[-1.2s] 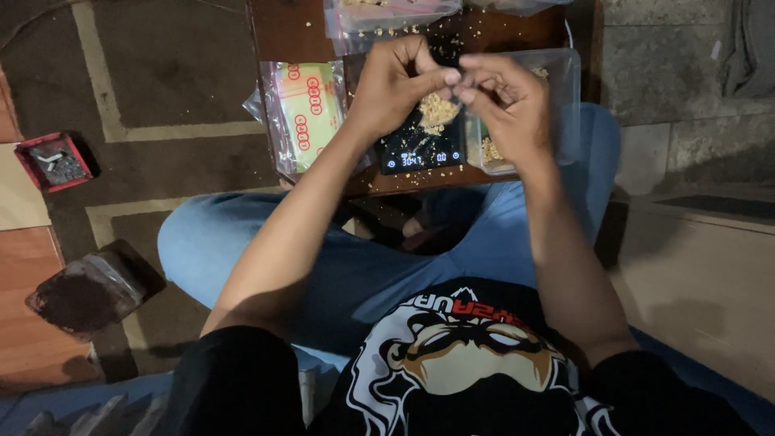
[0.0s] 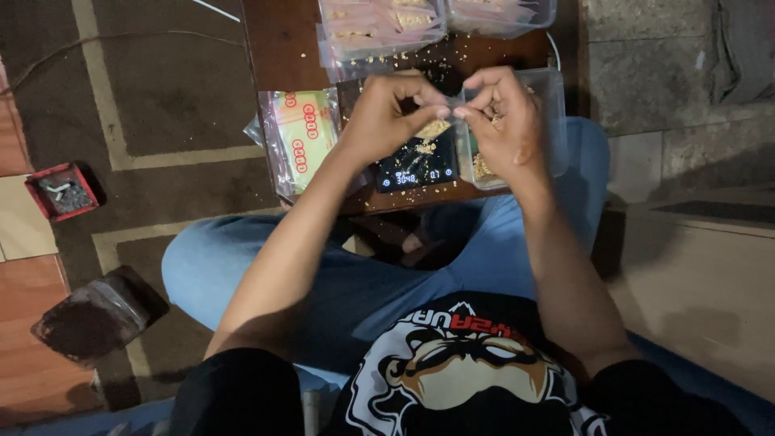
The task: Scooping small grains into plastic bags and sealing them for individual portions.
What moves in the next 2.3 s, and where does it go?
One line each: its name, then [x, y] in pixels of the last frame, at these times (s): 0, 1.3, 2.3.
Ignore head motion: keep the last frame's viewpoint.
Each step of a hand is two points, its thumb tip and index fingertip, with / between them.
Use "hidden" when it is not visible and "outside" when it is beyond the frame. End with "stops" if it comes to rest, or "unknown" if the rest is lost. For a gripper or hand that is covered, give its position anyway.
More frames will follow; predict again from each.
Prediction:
left hand: [451, 111]/[449, 109] [443, 107]/[436, 112] [393, 23]/[393, 46]
right hand: [458, 108]/[468, 83] [439, 115]/[472, 135] unknown

